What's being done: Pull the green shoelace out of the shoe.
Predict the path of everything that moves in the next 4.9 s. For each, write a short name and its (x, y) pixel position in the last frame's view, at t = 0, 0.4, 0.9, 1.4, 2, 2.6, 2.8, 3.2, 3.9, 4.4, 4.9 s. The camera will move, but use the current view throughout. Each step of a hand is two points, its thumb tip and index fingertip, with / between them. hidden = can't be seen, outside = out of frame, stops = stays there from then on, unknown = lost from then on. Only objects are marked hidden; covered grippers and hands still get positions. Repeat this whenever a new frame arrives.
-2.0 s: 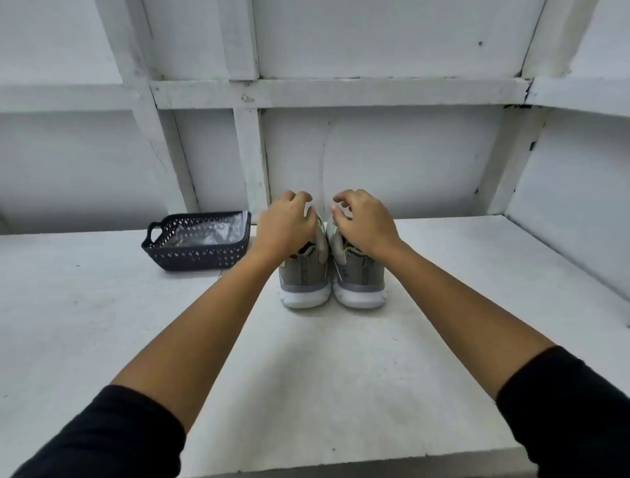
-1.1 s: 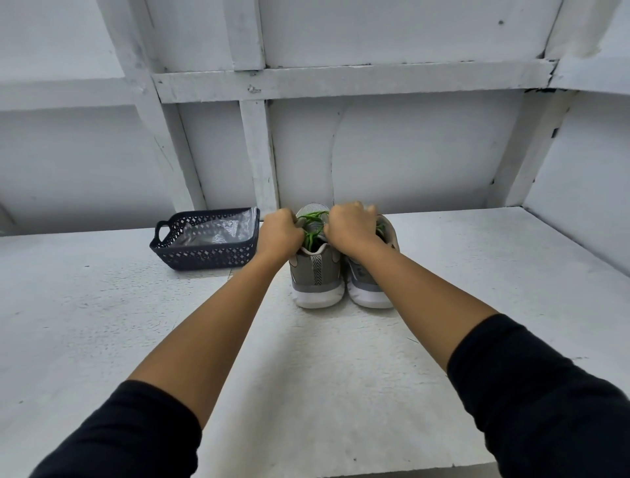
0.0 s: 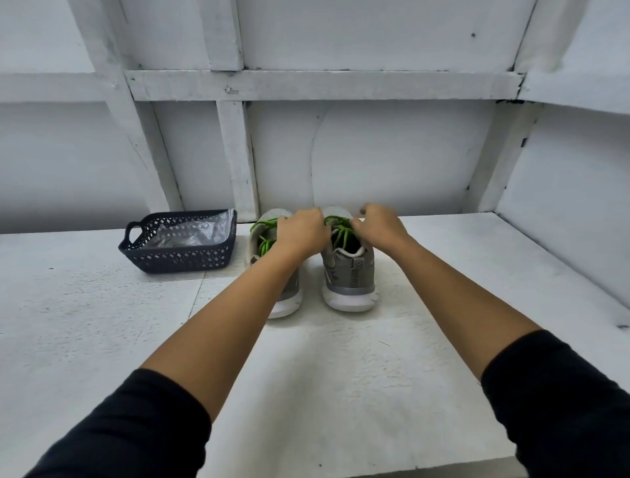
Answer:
gray sneaker: (346, 261) (352, 263) (371, 295) (373, 294) (370, 293) stops
green shoelace: (339, 230) (339, 230) (339, 230) (353, 245) (351, 239) (360, 246) (355, 246) (348, 240) (349, 243) (356, 247) (349, 244)
left hand: (327, 219)/(313, 218) (332, 224)/(322, 230) (354, 268)/(357, 250) (357, 238)/(351, 262) (353, 241)/(350, 257) (347, 240)/(348, 241) (343, 220)/(342, 220) (298, 180)/(303, 178) (351, 258)/(325, 254) (352, 270)/(347, 270) (353, 270)/(348, 274)
right hand: (354, 216)/(363, 218) (361, 221)/(368, 238) (379, 243)/(378, 258) (370, 246)/(361, 242) (375, 213)/(374, 218) (384, 230)/(374, 234) (366, 255)/(360, 249) (391, 218)/(394, 220) (393, 213)/(383, 245) (377, 243)/(376, 254) (385, 219)/(381, 236)

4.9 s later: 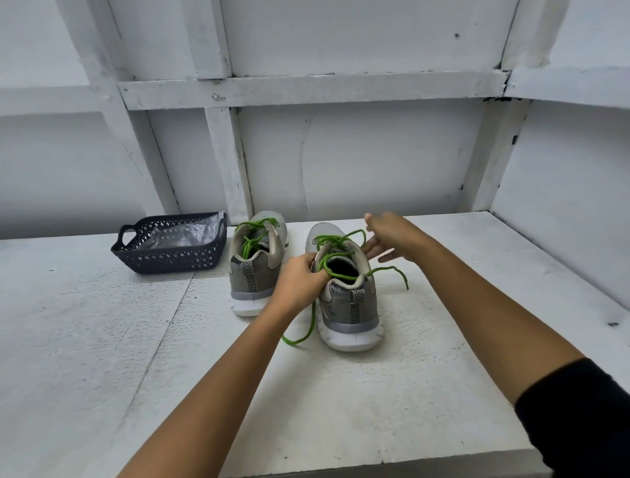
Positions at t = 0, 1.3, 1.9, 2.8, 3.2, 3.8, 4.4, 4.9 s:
green shoelace: (336, 244) (342, 241) (338, 243) (331, 241) (331, 241) (326, 240) stops
left hand: (331, 269)/(327, 273) (325, 257)/(331, 266) (324, 255)/(331, 251) (312, 212)/(315, 226) (312, 232)/(319, 248) (301, 216)/(303, 224) (286, 205)/(289, 213) (311, 233)/(311, 247)
right hand: (364, 218)/(362, 235) (369, 218)/(365, 229) (376, 212)/(372, 222) (355, 244)/(354, 263) stops

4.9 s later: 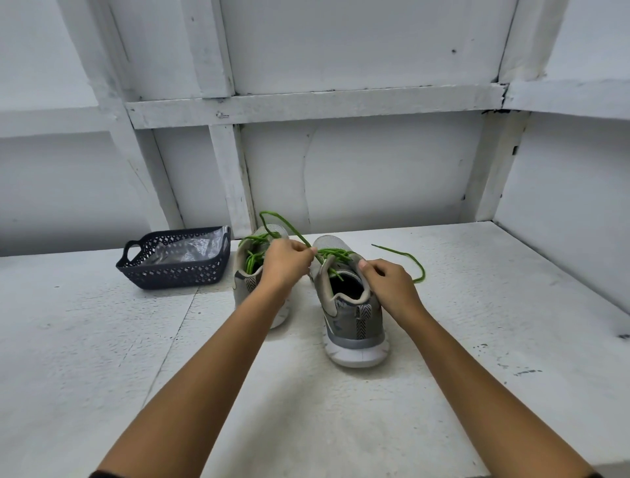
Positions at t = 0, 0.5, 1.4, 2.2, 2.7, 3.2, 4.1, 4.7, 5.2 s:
green shoelace: (328, 253) (328, 253) (343, 258) stops
left hand: (314, 247)/(315, 261) (284, 234)/(269, 250) (341, 277)/(330, 253) (337, 275)/(337, 266) (333, 275)/(333, 262) (333, 273)/(328, 261) (334, 273)/(326, 261) (337, 274)/(328, 262) (325, 257)/(332, 261)
right hand: (360, 258)/(360, 279) (369, 250)/(363, 251) (356, 258)/(359, 258) (349, 234)/(352, 252) (348, 240)/(352, 252) (353, 253)/(361, 261) (355, 240)/(363, 255) (355, 253)/(365, 258) (366, 237)/(368, 251)

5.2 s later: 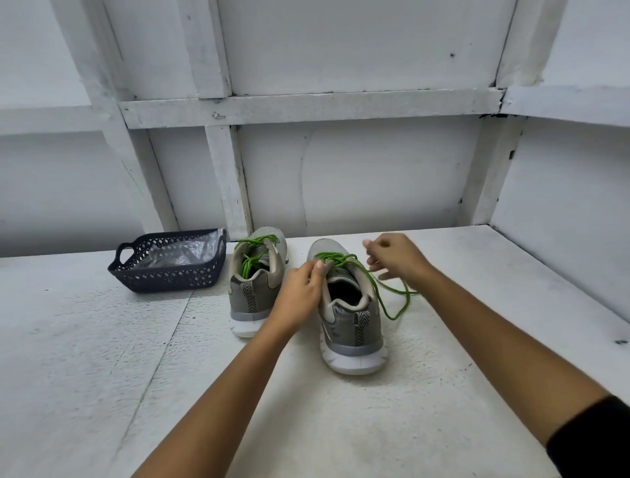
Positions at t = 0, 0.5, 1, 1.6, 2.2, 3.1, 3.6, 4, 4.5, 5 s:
green shoelace: (343, 260) (339, 262) (336, 259) (334, 258) (332, 259) (327, 256) (329, 257) (335, 257) (339, 265) (340, 266)
left hand: (323, 261)/(330, 265) (322, 252)/(324, 261) (313, 232)/(309, 255) (320, 227)/(316, 246) (323, 238)/(319, 254) (300, 226)/(303, 239) (294, 226)/(275, 239) (321, 256)/(318, 254) (341, 283)/(326, 263) (333, 282)/(322, 261)
right hand: (364, 241)/(367, 255) (356, 261)/(358, 267) (358, 260)/(361, 270) (358, 260)/(361, 270) (359, 261)/(362, 271) (358, 260)/(360, 269) (369, 252)/(358, 259) (354, 253)/(356, 258) (354, 277)/(358, 275) (349, 259)/(349, 263)

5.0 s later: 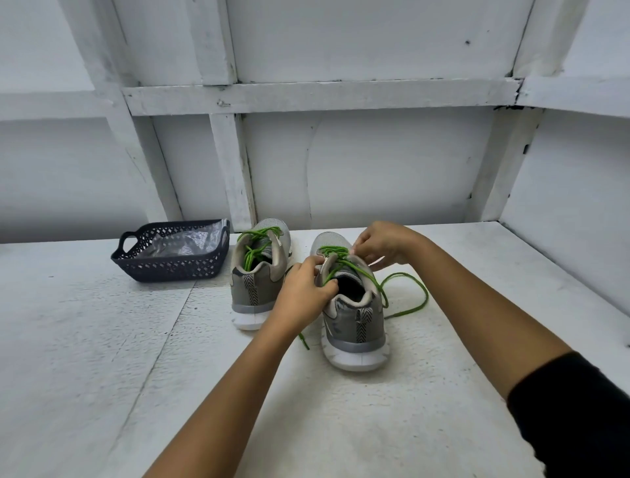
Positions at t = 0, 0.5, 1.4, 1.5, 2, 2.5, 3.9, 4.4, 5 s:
left hand: (336, 278)/(326, 255) (336, 280)/(328, 258) (334, 277)/(325, 256) (334, 277)/(325, 256) (334, 279)/(323, 256) (333, 279)/(323, 257) (323, 256)/(330, 267) (321, 246)/(324, 250) (331, 249)/(328, 258)
right hand: (353, 255)/(353, 258) (353, 237)/(353, 255) (357, 224)/(362, 244) (354, 246)/(359, 257) (356, 248)/(361, 258) (354, 244)/(362, 259) (357, 248)/(368, 276) stops

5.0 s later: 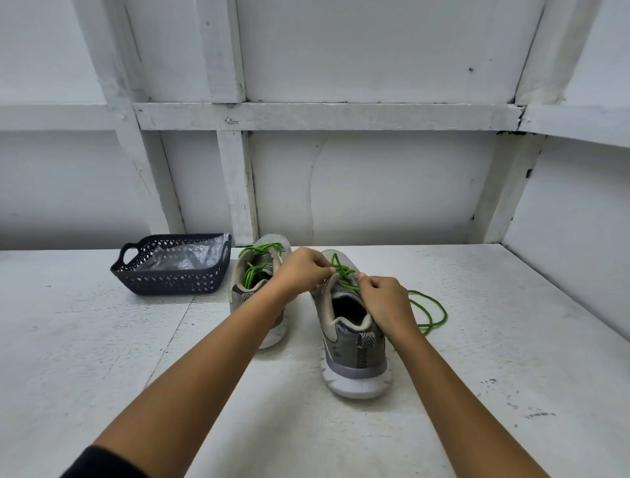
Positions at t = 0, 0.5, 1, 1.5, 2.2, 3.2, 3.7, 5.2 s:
left hand: (332, 268)/(329, 277) (330, 268)/(326, 278) (331, 269)/(325, 277) (323, 243)/(318, 255) (334, 271)/(326, 282) (318, 275)/(315, 271) (340, 281)/(331, 267) (337, 298)/(329, 272)
right hand: (360, 271)/(369, 301) (361, 270)/(370, 300) (360, 271)/(372, 301) (361, 272)/(372, 300) (360, 271)/(372, 300) (355, 277)/(358, 278) (355, 296)/(359, 297) (349, 259)/(357, 272)

